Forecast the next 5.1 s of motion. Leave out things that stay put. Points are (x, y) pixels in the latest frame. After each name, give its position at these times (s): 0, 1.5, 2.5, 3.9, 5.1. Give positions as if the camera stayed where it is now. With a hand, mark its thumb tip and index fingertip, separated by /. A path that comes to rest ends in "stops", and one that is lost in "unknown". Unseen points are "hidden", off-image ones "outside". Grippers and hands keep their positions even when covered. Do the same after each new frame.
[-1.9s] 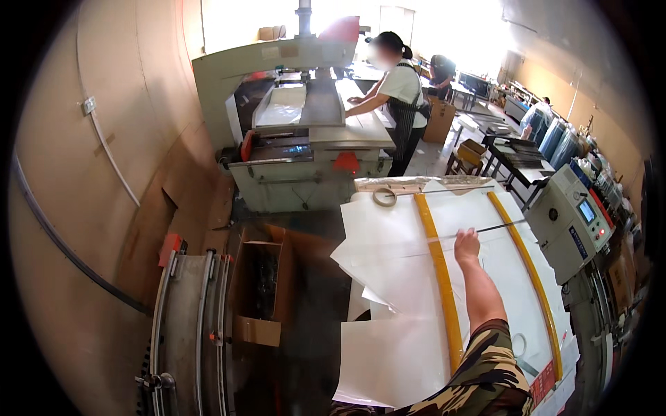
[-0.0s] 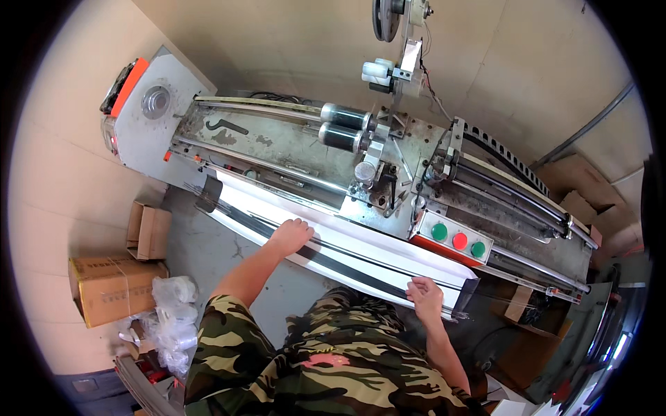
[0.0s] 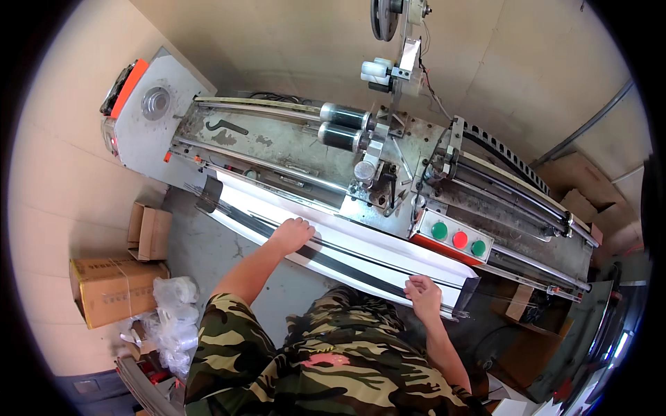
thin black strip: (359, 257) hidden (386, 143) (389, 146) (403, 144)
left hand: (301, 237)/(305, 233) (368, 132)/(378, 139) (364, 133)/(360, 130) (344, 159)/(359, 131) (359, 139)/(361, 133)
right hand: (407, 284)/(409, 281) (336, 179)/(348, 186) (399, 157)/(407, 162) (407, 160)/(413, 159) (456, 241)/(487, 244)

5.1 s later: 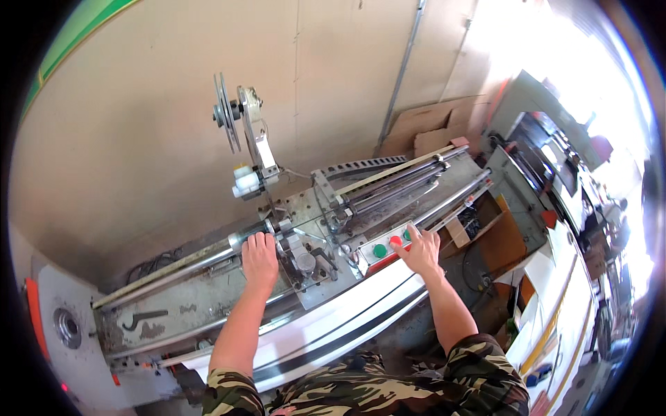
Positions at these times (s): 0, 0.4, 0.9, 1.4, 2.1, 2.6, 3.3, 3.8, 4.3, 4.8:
sliding machine carriage with rollers and reel: (286, 241) (293, 242) (280, 240) (283, 230) (293, 200) (306, 176) (312, 173) (307, 178) (306, 185) (306, 190)
left hand: (271, 247)/(269, 241) (276, 244)/(274, 239) (261, 251)/(264, 238) (265, 242)/(266, 230) (271, 220)/(277, 191) (284, 196)/(293, 169) (295, 190)/(302, 171) (272, 123)/(265, 117) (267, 117)/(263, 116) (265, 124)/(261, 123)
right hand: (393, 246)/(411, 227) (366, 312)/(381, 296) (364, 305)/(371, 291) (382, 272)/(385, 256) (410, 248)/(403, 230) (367, 196)/(352, 181) (319, 175)/(322, 167) (317, 182)/(321, 175) (316, 186)/(320, 180) (316, 189)/(321, 184)

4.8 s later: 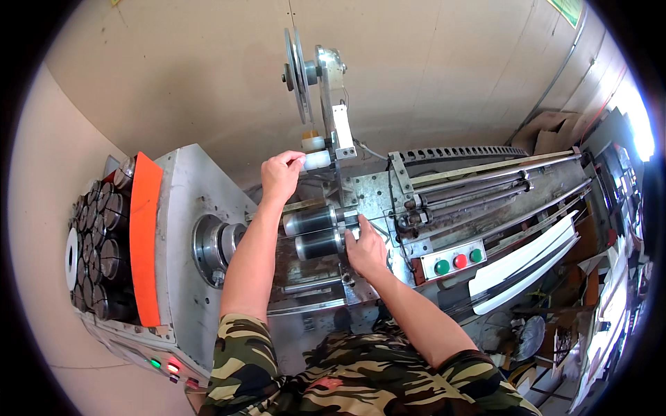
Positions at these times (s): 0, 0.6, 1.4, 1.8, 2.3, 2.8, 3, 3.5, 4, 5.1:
sliding machine carriage with rollers and reel: (341, 228) (347, 228) (355, 222) (358, 218) (363, 216) (368, 213) (371, 211) (370, 212) (367, 216) (373, 223)
left hand: (302, 159)/(301, 156) (306, 162)/(306, 158) (314, 156)/(315, 153) (318, 153)/(318, 151) (323, 152)/(323, 150) (327, 148)/(329, 146) (330, 147)/(332, 146) (315, 227)/(309, 194) (304, 232)/(310, 212) (317, 237)/(323, 218)
right hand: (347, 232)/(363, 217) (351, 233)/(367, 218) (359, 227)/(376, 211) (362, 224)/(379, 208) (366, 222)/(383, 206) (371, 219)/(388, 204) (374, 218)/(391, 202) (374, 217)/(394, 202) (369, 220)/(390, 205) (379, 225)/(397, 211)

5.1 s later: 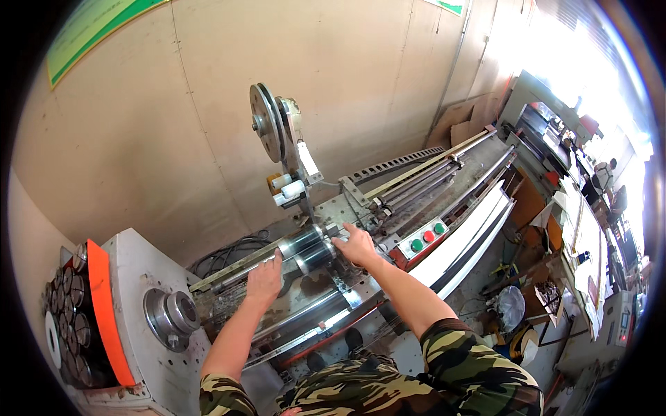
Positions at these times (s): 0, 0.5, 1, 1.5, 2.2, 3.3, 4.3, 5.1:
left hand: (274, 273)/(275, 251) (282, 274)/(282, 253) (289, 274)/(288, 255) (289, 266)/(287, 256) (279, 268)/(277, 265) (291, 259)/(290, 254) stops
right hand: (333, 241)/(346, 225) (338, 242)/(350, 227) (342, 243)/(353, 228) (339, 244)/(351, 229) (332, 250)/(337, 236) (339, 242)/(345, 230) stops

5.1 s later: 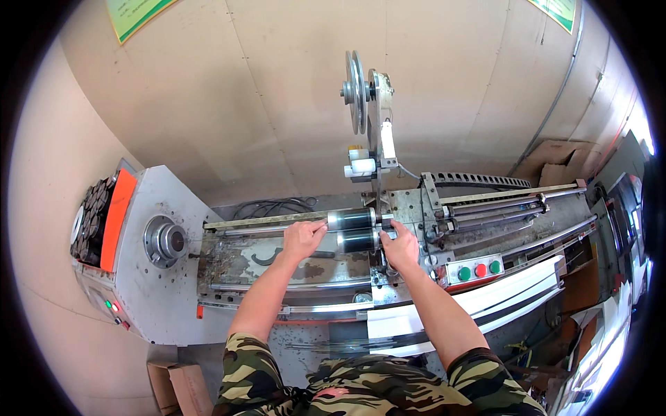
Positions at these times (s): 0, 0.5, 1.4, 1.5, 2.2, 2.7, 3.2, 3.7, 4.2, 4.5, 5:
left hand: (325, 229)/(324, 224) (327, 228)/(327, 224) (334, 226)/(333, 222) (334, 226)/(333, 222) (334, 226)/(335, 221) (334, 226)/(334, 221) (334, 227)/(334, 222) (334, 226)/(333, 221) (333, 226)/(332, 219) (333, 226)/(333, 220) (338, 226)/(339, 220)

